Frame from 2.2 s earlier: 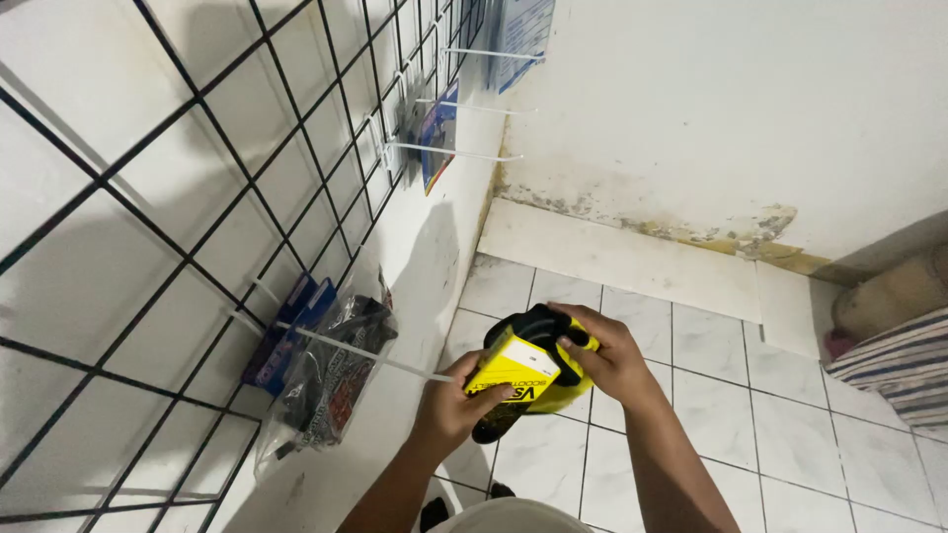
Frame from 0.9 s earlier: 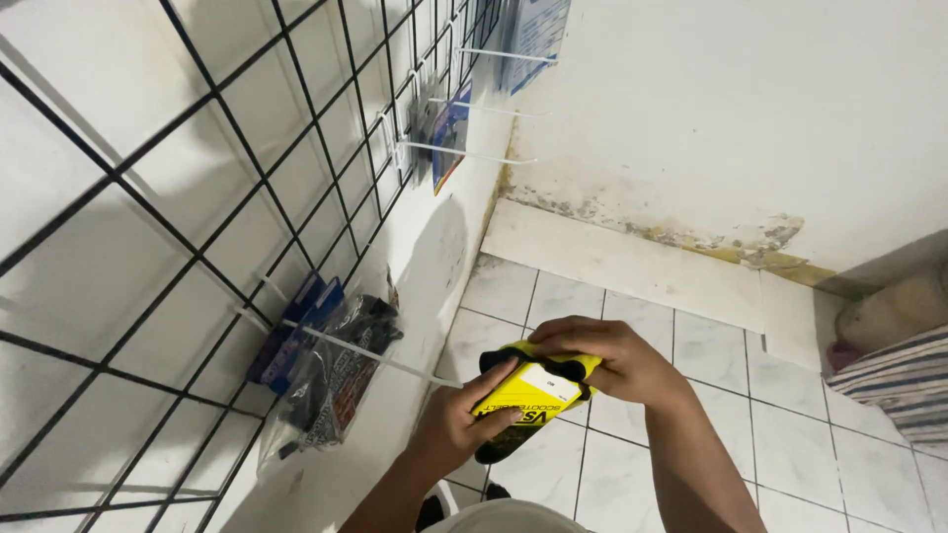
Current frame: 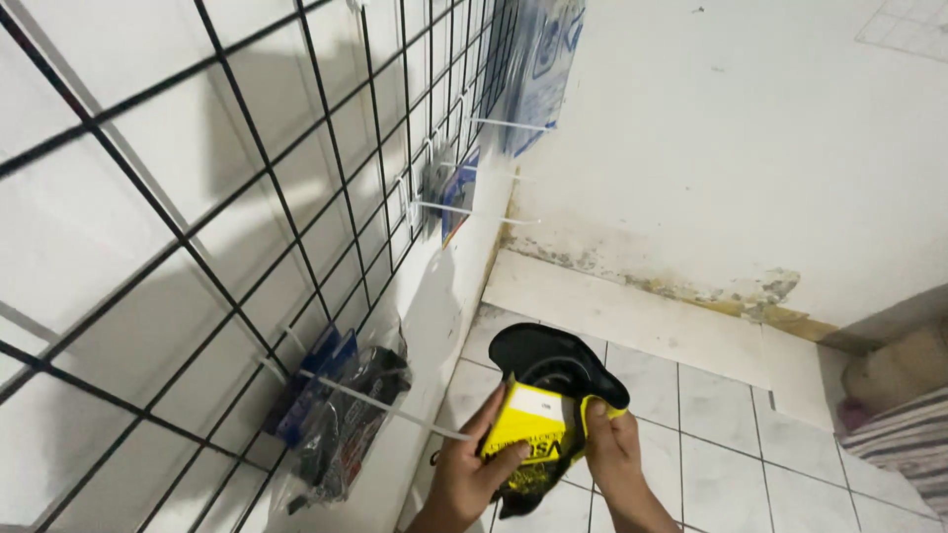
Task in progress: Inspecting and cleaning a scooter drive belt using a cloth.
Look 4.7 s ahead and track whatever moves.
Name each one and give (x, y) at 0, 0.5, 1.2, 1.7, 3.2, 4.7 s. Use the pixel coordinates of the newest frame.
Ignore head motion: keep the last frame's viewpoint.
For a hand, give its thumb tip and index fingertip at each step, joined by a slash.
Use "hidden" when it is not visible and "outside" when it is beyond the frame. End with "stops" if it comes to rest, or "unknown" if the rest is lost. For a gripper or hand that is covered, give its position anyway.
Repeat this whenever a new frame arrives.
black drive belt in yellow sleeve: (530, 426) (547, 469) (523, 439) (537, 471) (520, 432) (518, 416)
yellow and dark grey cloth: (581, 388) (573, 436) (568, 422) (592, 450) (563, 421) (556, 432)
left hand: (522, 453)/(506, 388) (512, 483)/(524, 449) (521, 467)/(502, 401) (528, 495)/(525, 425) (514, 457)/(486, 393) (517, 454)/(483, 393)
right hand: (597, 403)/(572, 383) (559, 439)/(546, 443) (574, 423)/(582, 373) (583, 418)/(556, 399) (568, 415)/(573, 363) (539, 445)/(558, 391)

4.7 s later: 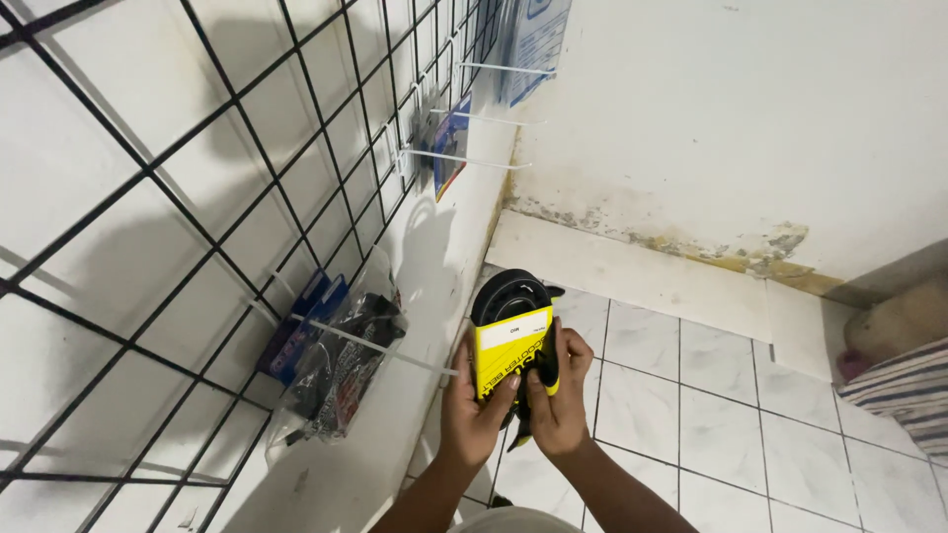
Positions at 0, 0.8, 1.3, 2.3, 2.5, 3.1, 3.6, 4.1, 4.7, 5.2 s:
yellow and dark grey cloth: (550, 363) (551, 352) (537, 344) (526, 313) (528, 311) (525, 321) (530, 319) (525, 317) (536, 312) (536, 321)
left hand: (511, 383)/(478, 327) (529, 415)/(499, 345) (515, 413)/(487, 342) (525, 406)/(487, 335) (518, 407)/(485, 336) (513, 400)/(475, 335) (523, 410)/(487, 342) (514, 412)/(485, 341) (524, 410)/(493, 335) (526, 406)/(496, 338)
right hand: (533, 376)/(552, 324) (538, 374)/(542, 319) (521, 357)/(523, 301) (500, 361)/(502, 305) (505, 353)/(506, 297) (525, 347)/(519, 299) (526, 350)/(521, 301) (523, 400)/(496, 334) (517, 363)/(507, 309) (540, 350)/(523, 294)

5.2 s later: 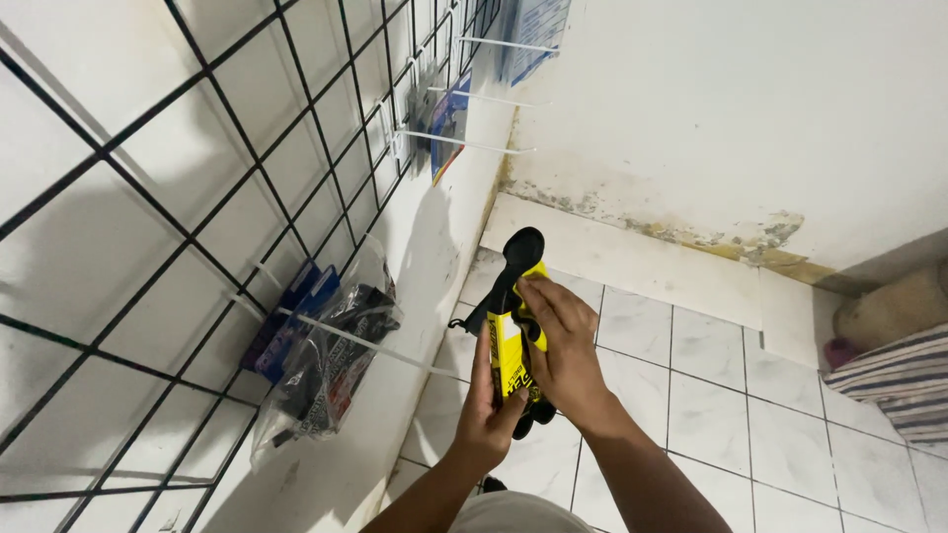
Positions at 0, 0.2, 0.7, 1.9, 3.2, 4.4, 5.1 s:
black drive belt in yellow sleeve: (508, 351) (511, 349) (496, 330) (525, 367) (538, 373) (530, 346) (515, 312)
yellow and dark grey cloth: (533, 311) (536, 311) (537, 325) (557, 314) (584, 336) (575, 321) (534, 387)
left hand: (521, 397)/(492, 327) (522, 394)/(490, 328) (506, 378)/(462, 316) (517, 397)/(497, 330) (525, 401)/(522, 343) (519, 372)/(515, 317) (506, 344)/(488, 288)
right hand: (536, 341)/(521, 284) (545, 327)/(525, 279) (544, 336)/(534, 301) (568, 301)/(556, 272) (630, 291)/(573, 284) (603, 276)/(564, 259) (541, 360)/(543, 314)

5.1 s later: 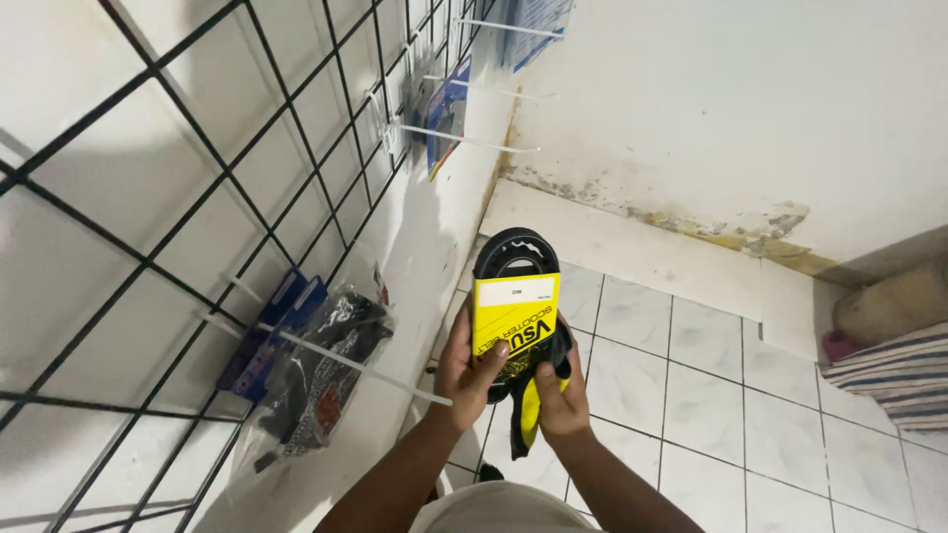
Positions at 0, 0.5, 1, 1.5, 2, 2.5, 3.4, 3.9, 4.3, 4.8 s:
black drive belt in yellow sleeve: (515, 314) (538, 298) (536, 307) (522, 298) (501, 305) (511, 324) (529, 356) (493, 325) (496, 342) (506, 359)
yellow and dark grey cloth: (533, 392) (542, 380) (539, 390) (546, 335) (524, 318) (534, 336) (558, 348) (522, 359) (523, 366) (535, 381)
right hand: (541, 365)/(544, 315) (558, 339)/(551, 331) (556, 349)/(550, 338) (535, 404)/(548, 346) (472, 410)/(472, 339) (496, 341)/(505, 280) (572, 259)/(552, 269) (504, 350)/(541, 288) (507, 367)/(498, 328) (535, 361)/(520, 320)

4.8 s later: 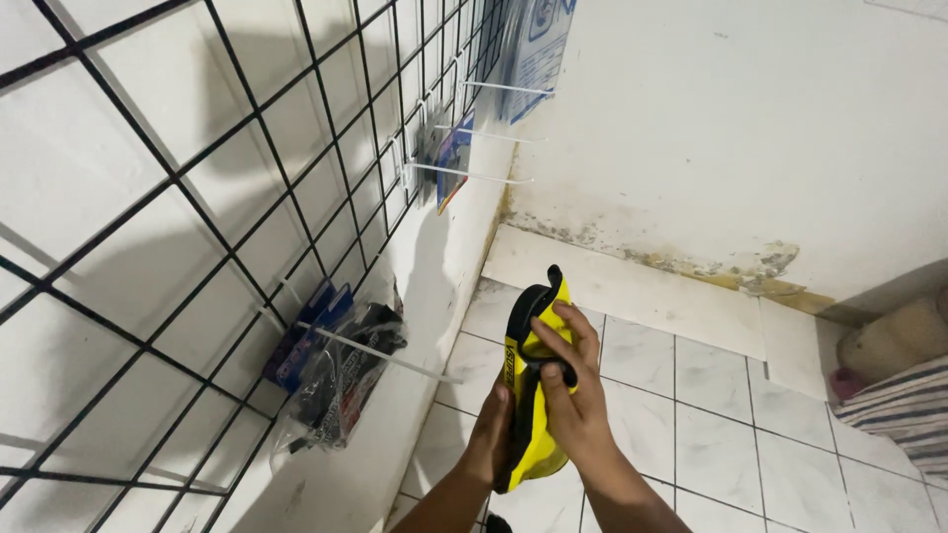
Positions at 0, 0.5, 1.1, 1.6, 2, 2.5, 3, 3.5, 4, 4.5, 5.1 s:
yellow and dark grey cloth: (544, 382) (563, 390) (551, 391) (548, 386) (539, 381) (536, 376) (543, 372) (542, 377) (555, 387) (553, 386) (546, 375)
left hand: (500, 386)/(543, 353) (503, 382)/(523, 355) (517, 389)/(541, 361) (520, 388)/(534, 351) (511, 381)/(539, 366) (504, 374)/(528, 348) (500, 368)/(532, 349) (500, 369)/(538, 350) (500, 379)/(536, 364) (484, 371)/(526, 353) (495, 377)/(525, 351)
right hand: (544, 363)/(529, 328) (621, 327)/(595, 320) (560, 333)/(561, 319) (561, 324)/(561, 306) (547, 328)/(544, 311) (542, 332)/(530, 316) (546, 321)/(541, 302) (543, 327)/(534, 312) (568, 318)/(564, 299) (579, 327)/(564, 311) (537, 330)/(529, 310)

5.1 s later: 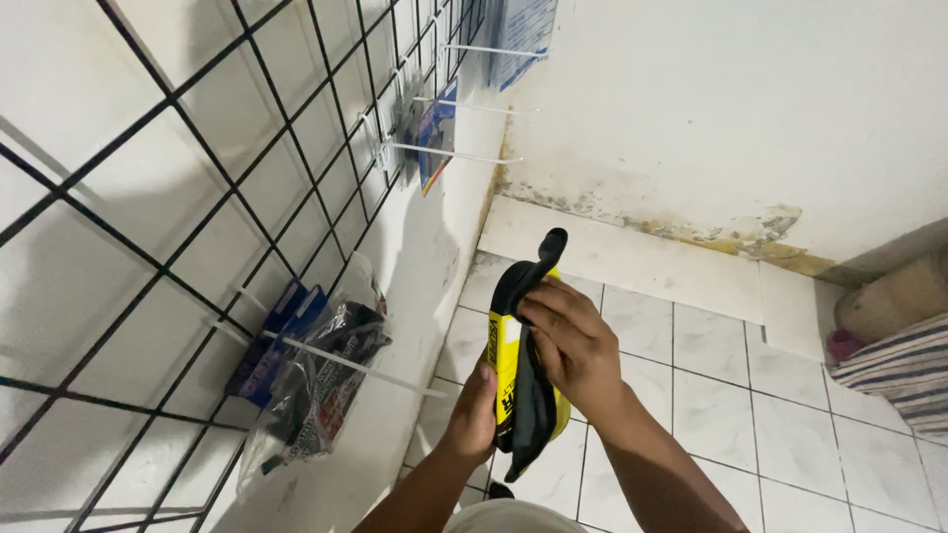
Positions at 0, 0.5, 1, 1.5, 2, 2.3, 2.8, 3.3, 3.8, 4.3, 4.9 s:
black drive belt in yellow sleeve: (507, 355) (515, 361) (521, 368) (512, 360) (513, 380) (509, 375) (512, 385) (506, 373) (511, 376) (521, 373) (534, 387)
yellow and dark grey cloth: (539, 373) (546, 376) (553, 376) (559, 397) (551, 393) (542, 384) (550, 394) (548, 385) (547, 383) (559, 381) (590, 374)
left hand: (487, 371)/(518, 343) (496, 373)/(528, 343) (497, 380)/(527, 342) (475, 374)/(507, 337) (492, 395)/(526, 361) (490, 386)/(528, 358) (489, 393)/(527, 368) (473, 385)/(513, 359) (477, 387)/(520, 362) (484, 383)/(518, 355) (485, 387)/(538, 366)
right hand: (529, 325)/(520, 305) (540, 323)/(539, 321) (570, 307)/(560, 295) (567, 319)/(559, 300) (548, 326)/(539, 310) (532, 352)/(513, 341) (533, 361)/(521, 349) (545, 340)/(524, 333) (544, 316)/(528, 315) (566, 328)/(554, 309) (588, 348)/(582, 354)

